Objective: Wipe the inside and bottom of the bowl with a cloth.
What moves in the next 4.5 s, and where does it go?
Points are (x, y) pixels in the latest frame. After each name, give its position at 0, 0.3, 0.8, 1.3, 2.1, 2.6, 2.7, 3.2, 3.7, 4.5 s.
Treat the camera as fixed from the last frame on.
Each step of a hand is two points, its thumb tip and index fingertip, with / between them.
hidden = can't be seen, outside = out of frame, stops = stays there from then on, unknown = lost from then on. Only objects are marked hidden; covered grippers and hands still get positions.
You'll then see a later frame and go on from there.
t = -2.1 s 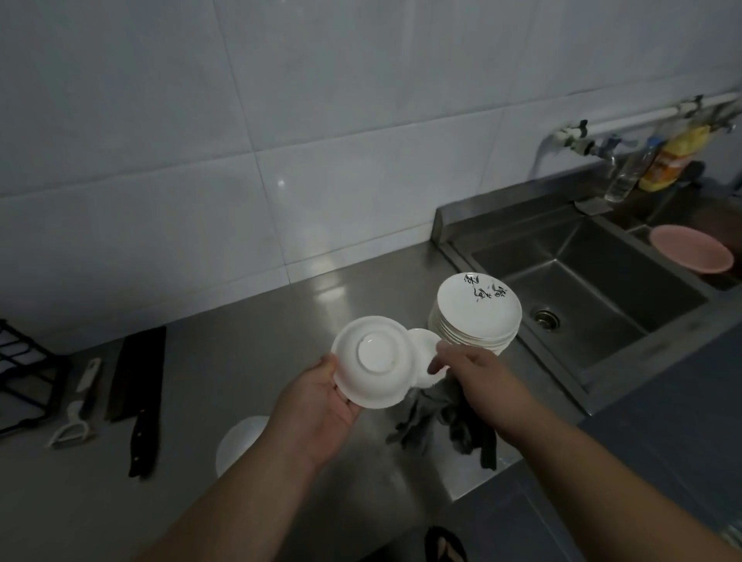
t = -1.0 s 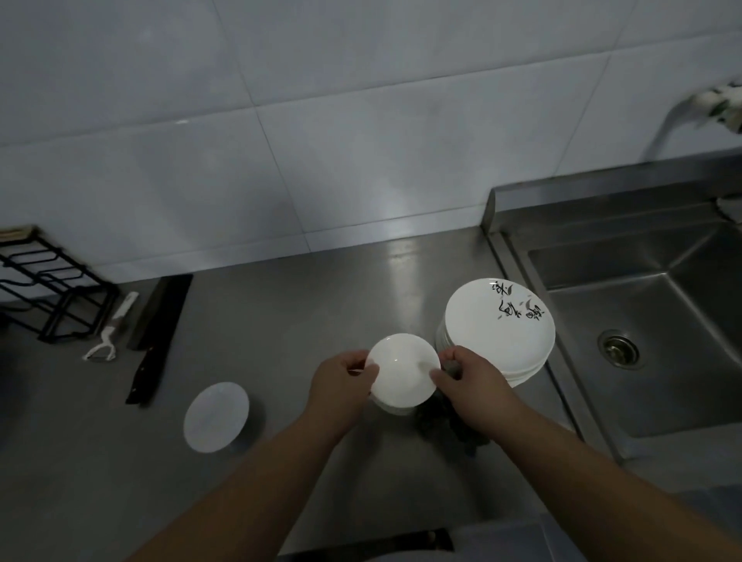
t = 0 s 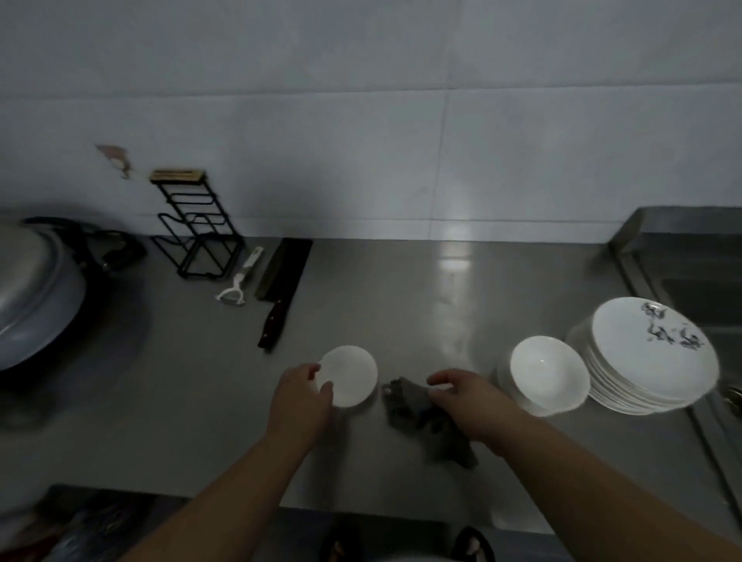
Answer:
small white bowl: (347, 375) (346, 376) (349, 389) (403, 402) (415, 412) (413, 410) (415, 420) (417, 407) (409, 421) (419, 336)
gray cloth: (425, 417) (369, 398) (359, 402) (402, 404) (425, 408) (410, 422) (420, 421) (422, 405) (419, 399) (471, 375)
left hand: (330, 384)/(318, 369) (323, 386)/(313, 378) (333, 400)/(337, 393) (383, 411)/(388, 402) (391, 395)/(395, 381) (386, 411)/(390, 406) (391, 405)/(395, 397) (398, 395)/(394, 386) (390, 399)/(392, 393) (386, 332)/(390, 325)
right hand: (429, 388)/(425, 382) (377, 367)/(373, 366) (370, 404)/(362, 371) (390, 444)/(405, 397) (436, 454)/(424, 403) (416, 485)/(407, 427) (434, 475)/(418, 421) (429, 458)/(420, 402) (430, 451)/(413, 400) (459, 320)/(473, 357)

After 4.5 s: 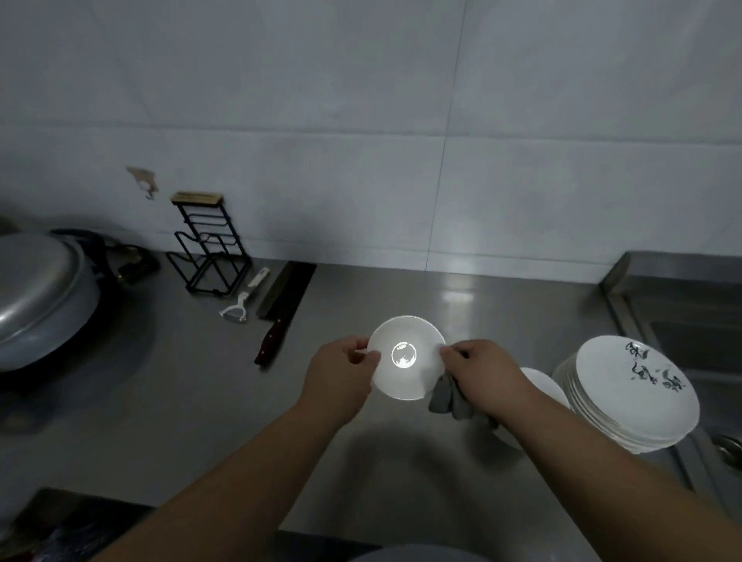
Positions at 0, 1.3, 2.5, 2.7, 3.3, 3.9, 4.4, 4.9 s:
small white bowl: (406, 357) (432, 259) (450, 267) (448, 243) (473, 273) (484, 300) (406, 392) (407, 457)
gray cloth: (452, 397) (471, 209) (446, 227) (450, 255) (509, 250) (549, 273) (451, 430) (460, 485)
left hand: (375, 350)/(379, 344) (394, 257)/(422, 236) (428, 238)/(461, 226) (417, 241)/(459, 233) (429, 263)/(464, 251) (440, 296)/(462, 285) (373, 380)/(386, 375) (380, 437)/(390, 439)
right hand: (444, 343)/(455, 379) (478, 247)/(496, 186) (443, 269)/(434, 244) (452, 297)/(442, 264) (525, 268)/(521, 227) (548, 296)/(548, 257) (456, 399)/(454, 432) (468, 493)/(473, 485)

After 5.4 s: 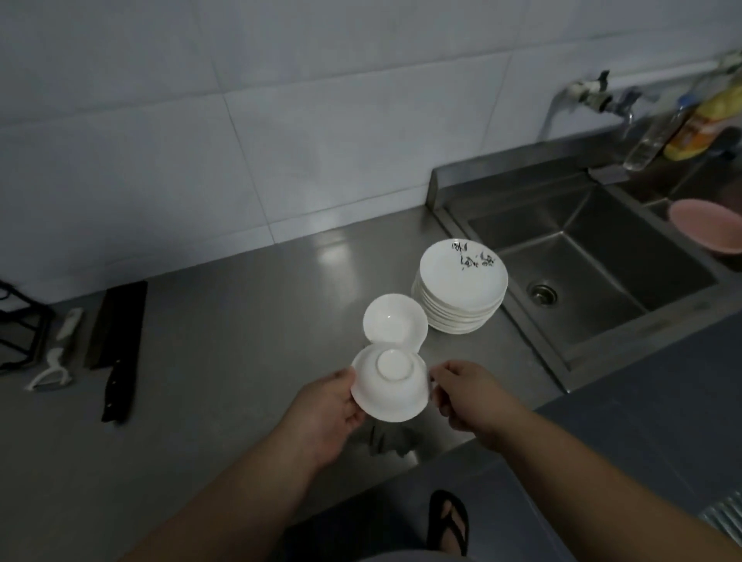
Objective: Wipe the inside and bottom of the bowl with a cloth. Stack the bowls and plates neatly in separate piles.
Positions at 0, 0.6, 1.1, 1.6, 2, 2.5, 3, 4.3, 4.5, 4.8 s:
small white bowl: (391, 381) (408, 313) (398, 320) stops
stack of white patterned plates: (461, 284) (461, 284) (461, 284) (461, 284) (459, 279) (454, 284) (431, 235) (420, 208) stops
left hand: (356, 369)/(366, 368) (375, 314)/(372, 311) (369, 321)/(370, 318) (395, 300)/(388, 298) (484, 295)/(446, 277) (466, 303)/(438, 282) (430, 249)/(404, 234) (412, 235)/(391, 211) (414, 235)/(393, 211) (419, 231)/(384, 204)
right hand: (435, 372)/(429, 390) (440, 301)/(436, 299) (420, 304)/(419, 301) (458, 289)/(457, 291) (496, 277)/(495, 251) (496, 279)/(484, 270) (467, 228)/(453, 227) (435, 227)/(450, 203) stops

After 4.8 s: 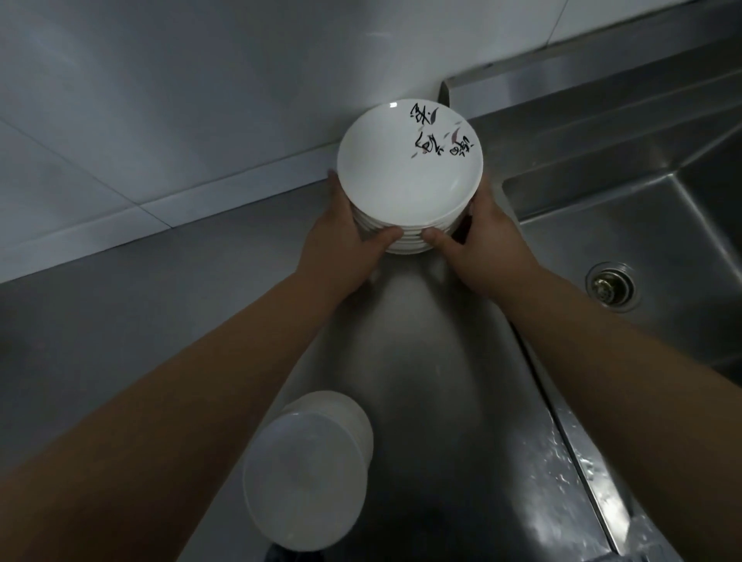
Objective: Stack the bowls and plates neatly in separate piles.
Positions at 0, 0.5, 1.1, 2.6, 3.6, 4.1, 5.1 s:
small white bowl: (305, 481) (305, 481) (305, 481) (305, 481) (305, 481) (304, 486) (280, 262)
stack of white bowls: (308, 469) (308, 469) (308, 469) (308, 469) (308, 469) (312, 481) (288, 273)
left hand: (398, 230)/(338, 168) (402, 222)/(344, 163) (389, 245)/(357, 193) (417, 252)/(357, 198) (275, 431)/(259, 399) (308, 546)/(242, 471) (278, 316)/(246, 258)
right hand: (421, 232)/(473, 162) (427, 224)/(471, 155) (410, 245)/(458, 197) (405, 246)/(477, 186) (387, 399)/(399, 352) (341, 540)/(346, 427) (307, 306)/(323, 249)

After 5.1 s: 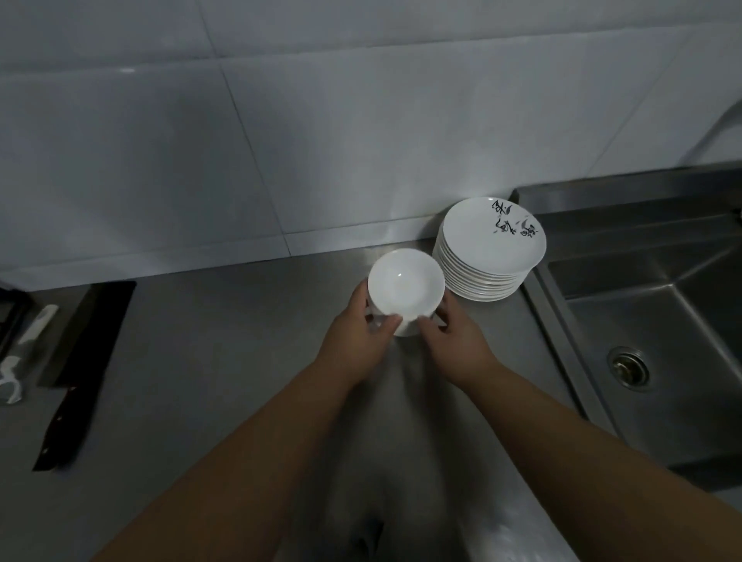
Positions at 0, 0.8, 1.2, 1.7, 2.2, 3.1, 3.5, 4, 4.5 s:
small white bowl: (406, 283) (403, 231) stops
stack of white bowls: (406, 293) (403, 241) stops
left hand: (401, 320)/(377, 278) (402, 263)/(367, 228) (400, 252)/(375, 223) (399, 256)/(375, 222) (399, 263)/(373, 231) (401, 260)/(375, 224) (402, 259)/(375, 225) (407, 258)/(377, 230) (401, 266)/(373, 236)
right hand: (418, 318)/(432, 281) (415, 262)/(441, 231) (414, 251)/(429, 233) (411, 247)/(434, 237) (409, 258)/(431, 244) (407, 260)/(432, 243) (404, 259)/(430, 240) (407, 256)/(428, 239) (409, 264)/(421, 242)

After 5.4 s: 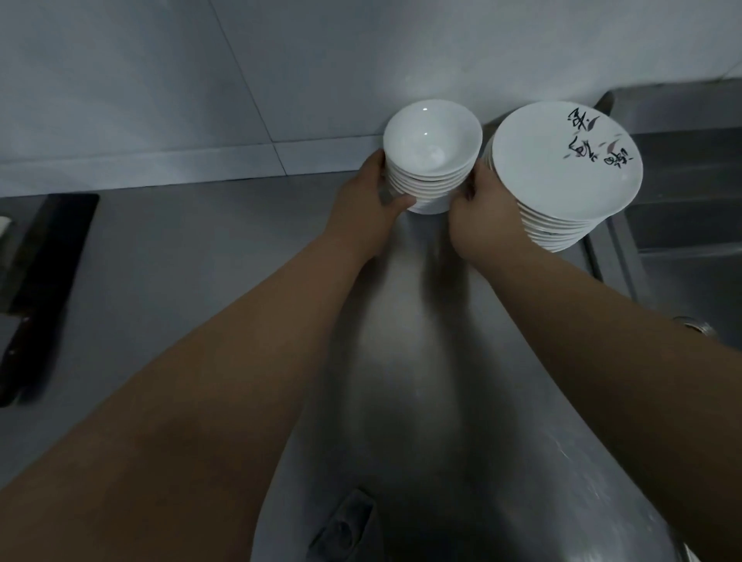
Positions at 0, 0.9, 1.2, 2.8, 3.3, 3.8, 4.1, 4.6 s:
small white bowl: (432, 138) (409, 141) (411, 144) (403, 144) (418, 143) (414, 141) (425, 136) (427, 135)
stack of white bowls: (431, 156) (409, 169) (410, 168) (408, 170) (417, 167) (414, 165) (423, 157) (425, 156)
left hand: (419, 199)/(388, 153) (396, 211)/(371, 170) (385, 202)/(379, 172) (385, 161)/(370, 174) (393, 146)/(390, 156) (408, 175)/(392, 156) (398, 206)/(387, 152) (386, 228)/(366, 161)
right hand: (459, 193)/(457, 176) (439, 146)/(433, 161) (434, 153)/(429, 167) (445, 135)/(442, 150) (442, 117)/(442, 140) (443, 112)/(431, 146) (436, 161)/(448, 151) (462, 208)/(475, 187)

